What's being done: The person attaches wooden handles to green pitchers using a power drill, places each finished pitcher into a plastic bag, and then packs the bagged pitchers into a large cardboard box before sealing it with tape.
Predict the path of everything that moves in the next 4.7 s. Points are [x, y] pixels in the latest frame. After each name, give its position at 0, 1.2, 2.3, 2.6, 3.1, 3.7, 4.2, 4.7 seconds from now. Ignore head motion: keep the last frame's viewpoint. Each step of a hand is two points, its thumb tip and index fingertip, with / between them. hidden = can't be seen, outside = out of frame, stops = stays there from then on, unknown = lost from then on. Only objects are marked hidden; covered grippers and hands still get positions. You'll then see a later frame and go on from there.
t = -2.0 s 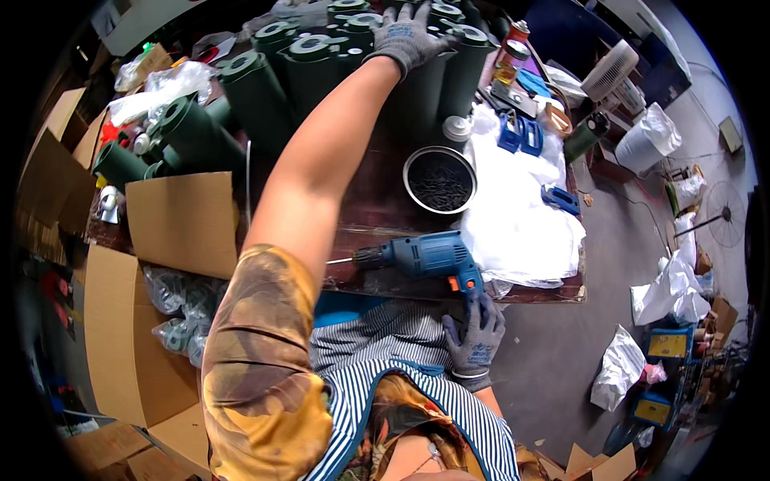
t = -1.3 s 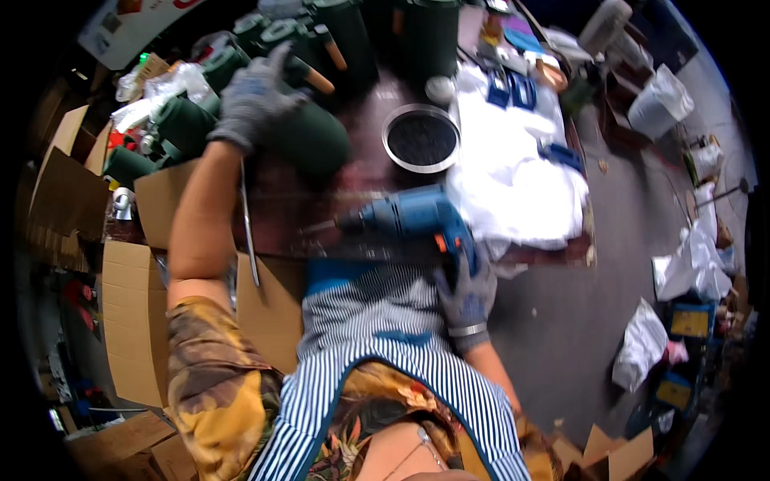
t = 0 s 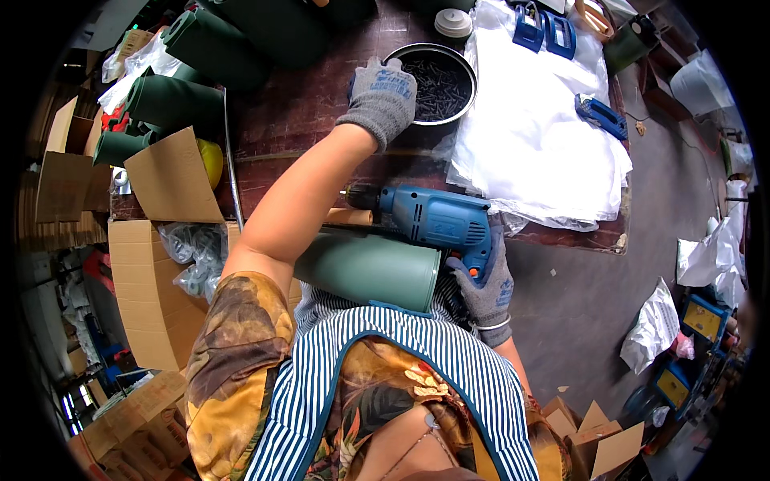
blue power drill: [436, 219] [419, 240] [428, 240] [425, 237] [427, 237] [476, 236] [448, 210] [445, 205]
green pitcher with wooden handle: [367, 269] [367, 269] [367, 269] [367, 269] [367, 269] [350, 266] [348, 265] [342, 260]
left hand: [409, 106]/[397, 88] [405, 83]/[402, 69] [330, 155]/[340, 148] [334, 153]/[339, 148] [333, 155]/[333, 138] [321, 223]/[332, 198] [321, 222]/[332, 200] [319, 227]/[330, 206]
right hand: [450, 263]/[499, 223] [453, 261]/[498, 224] [493, 267]/[513, 244] [492, 267]/[511, 244] [507, 260]/[503, 247] [554, 263]/[538, 265] [542, 238]/[527, 240] [530, 235]/[511, 241]

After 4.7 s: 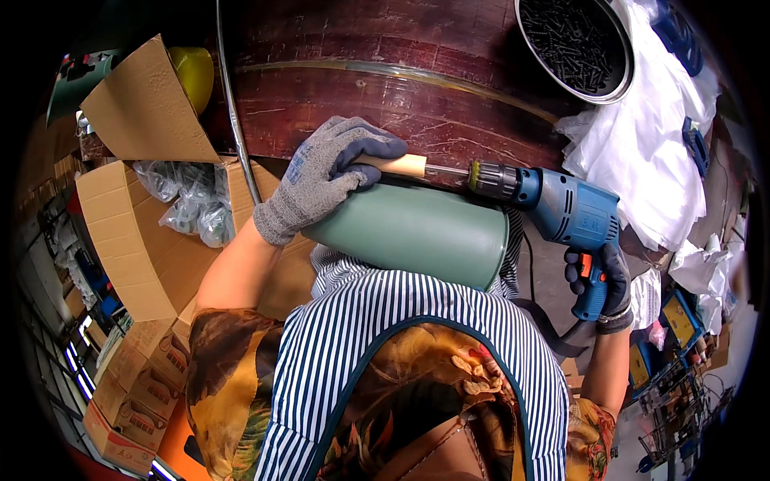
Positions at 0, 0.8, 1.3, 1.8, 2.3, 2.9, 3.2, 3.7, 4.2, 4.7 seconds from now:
blue power drill: [570, 210] [584, 216] [617, 309] [605, 420] stops
green pitcher with wooden handle: [409, 232] [412, 234] [409, 225] [385, 292] [457, 288] [466, 321] [466, 321] [466, 321] [375, 271] [350, 297]
clear plastic bag: hidden hidden hidden hidden hidden [636, 277] [643, 212] [512, 93] [356, 139] [378, 206]
left hand: [374, 178]/[390, 147] [379, 180]/[393, 143] [377, 169]/[394, 129] [355, 273]/[400, 259] [513, 269]/[553, 266] [655, 246]/[635, 227] [666, 199]/[654, 178] [431, 6]/outside [336, 231]/[331, 216] [372, 89]/[355, 49]
right hand: [611, 242]/[584, 230] [598, 239]/[578, 213] [585, 228]/[579, 198] [572, 211]/[571, 191] [614, 238]/[621, 227] [622, 258]/[648, 255] [646, 257]/[658, 250] [585, 189]/[596, 161] [459, 230]/[456, 208] [456, 306]/[452, 280]

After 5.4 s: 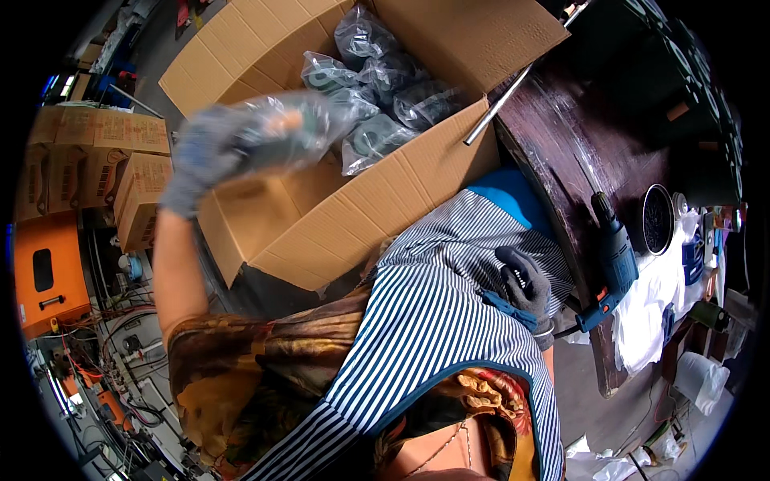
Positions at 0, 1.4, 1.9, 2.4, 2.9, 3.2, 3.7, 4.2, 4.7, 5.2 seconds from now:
blue power drill: [617, 255] [614, 286] [604, 286] [606, 287] [607, 298] [609, 296] [617, 300] [614, 327] [622, 307] [628, 292]
left hand: [249, 141]/[261, 116] [533, 141]/[532, 124] [606, 180]/[622, 157] [642, 202]/[647, 193] [580, 177]/[581, 181] [575, 174]/[579, 180] [577, 170]/[599, 160] [552, 197]/[573, 191] [547, 193]/[564, 191] [549, 198]/[561, 194]
right hand: [507, 279]/[508, 255] [570, 325]/[607, 339] [574, 324]/[580, 325] [573, 327]/[581, 326] [580, 341]/[574, 331] [578, 343]/[573, 333] [592, 338]/[579, 324] [596, 373]/[581, 360] [606, 358]/[588, 349] [608, 344]/[586, 336]

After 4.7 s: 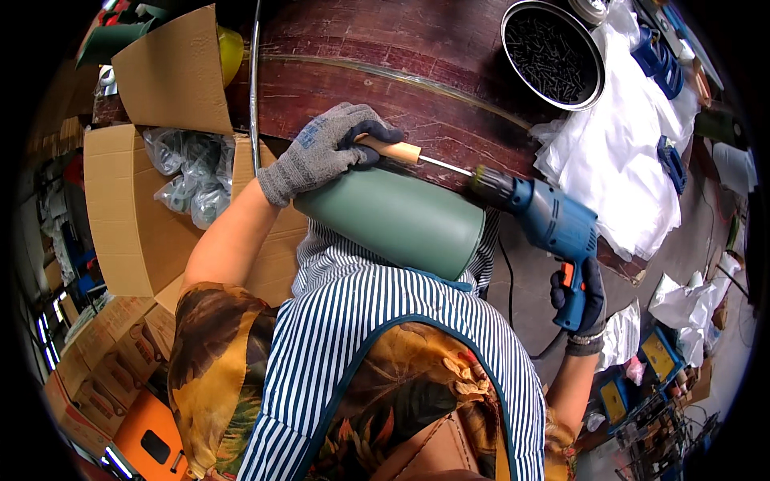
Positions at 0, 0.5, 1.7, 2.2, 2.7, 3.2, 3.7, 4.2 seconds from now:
blue power drill: [557, 221] [546, 213] [543, 212] [527, 218] [532, 172] stops
green pitcher with wooden handle: [392, 220] [392, 218] [389, 218] [344, 231] [429, 227] [435, 230] stops
clear plastic bag: hidden hidden hidden hidden hidden [583, 271] [594, 163] [487, 125]
left hand: [365, 154]/[384, 132] [365, 163]/[382, 139] [372, 161]/[385, 132] [294, 206]/[304, 171] [463, 251]/[472, 240] [532, 331]/[550, 284] outside [385, 163]/[390, 118]
right hand: [594, 261]/[566, 258] [584, 249]/[551, 249] [565, 247]/[546, 230] [547, 239]/[519, 226] [596, 225]/[601, 208] [569, 324]/[583, 309] [609, 260]/[618, 230] [496, 235]/[508, 217]

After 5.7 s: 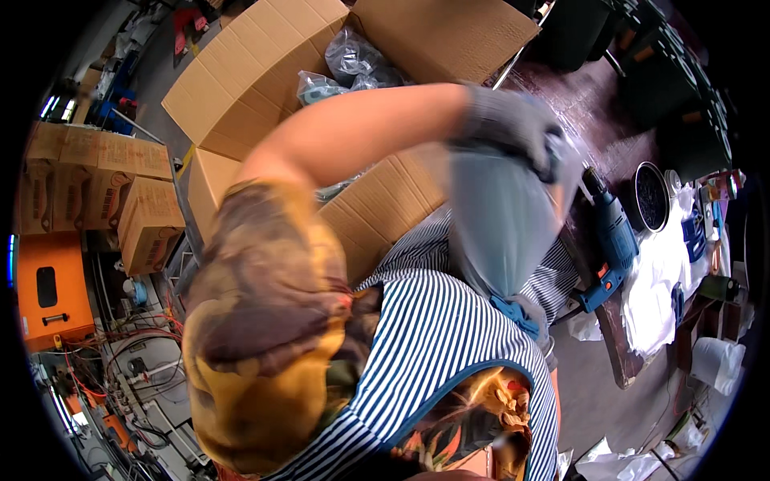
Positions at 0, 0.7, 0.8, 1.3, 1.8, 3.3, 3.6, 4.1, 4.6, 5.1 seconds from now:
blue power drill: [615, 231] [615, 231] [612, 229] [602, 236] [604, 247] [598, 285] [591, 290] [591, 293] [596, 279] [599, 276]
green pitcher with wooden handle: [505, 216] [325, 172] [322, 177] hidden hidden hidden hidden hidden hidden hidden
green pitcher with wooden handle: hidden hidden hidden [663, 82] [648, 96] [550, 259] stops
green pitcher with wooden handle: [572, 17] [572, 17] [572, 17] [572, 17] [572, 17] [572, 17] [572, 17] [572, 17] [572, 17] [606, 36]
green pitcher with wooden handle: [603, 22] [603, 22] [603, 22] [603, 22] [603, 22] [603, 22] [603, 22] [603, 22] [603, 22] [623, 1]
clear plastic bag: [508, 210] [324, 174] [320, 179] hidden hidden hidden hidden hidden hidden hidden
long metal hook rod: [517, 58] [517, 58] [517, 58] [517, 58] [517, 58] [517, 58] [517, 58] [530, 60] [540, 62] [589, 94]
left hand: [539, 176]/[551, 153] [327, 160]/[333, 146] [325, 166]/[331, 148] [700, 91]/[696, 61] [656, 84]/[675, 52] [626, 103]/[629, 93] [609, 79]/[607, 73] [610, 75]/[612, 69] [503, 112]/[499, 84] [560, 129]/[556, 128]
right hand: [503, 316]/[502, 303] [547, 280]/[558, 264] [582, 288]/[607, 282] [579, 283]/[621, 287] [580, 294]/[619, 298] [577, 318]/[604, 318] [568, 325]/[597, 329] [568, 326]/[596, 330] [577, 317]/[603, 319] [579, 312]/[605, 314]

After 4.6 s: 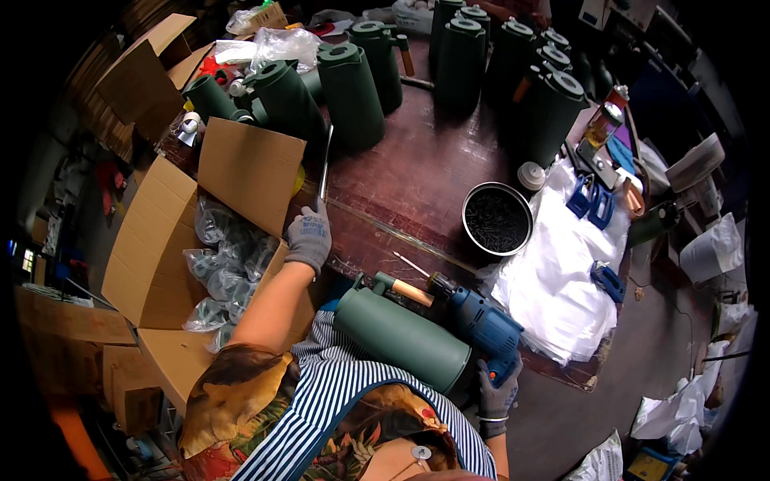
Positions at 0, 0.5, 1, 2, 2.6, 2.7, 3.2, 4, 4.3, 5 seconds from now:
green pitcher with wooden handle: [351, 96] [358, 102] [372, 171] [392, 162] [399, 191] [408, 200] [428, 208] [428, 208] [422, 223] [348, 259]
green pitcher with wooden handle: [379, 66] [361, 42] [339, 92] [393, 76] [339, 144] [341, 156] [347, 162] stops
green pitcher with wooden handle: hidden hidden hidden [449, 58] [414, 105] [417, 112] [408, 109] stops
long metal hook rod: [326, 168] [337, 195] [321, 238] [338, 123] [292, 231] [295, 242] [247, 77] [216, 114] [216, 114] hidden
left hand: [329, 225]/[316, 201] [362, 223]/[357, 225] [349, 279]/[360, 264] [352, 118]/[351, 123] [306, 234]/[306, 234] [311, 249]/[312, 246] [265, 122]/[270, 118] [227, 91]/[215, 74] [457, 190]/[470, 128] [323, 252]/[321, 216]
right hand: [479, 366]/[515, 349] [484, 358]/[518, 343] [484, 355]/[516, 339] [480, 366]/[518, 351] [483, 354]/[520, 340] [485, 352]/[519, 338] [490, 352]/[522, 336] [493, 363]/[526, 346] [490, 360]/[524, 343] [494, 370]/[516, 355]

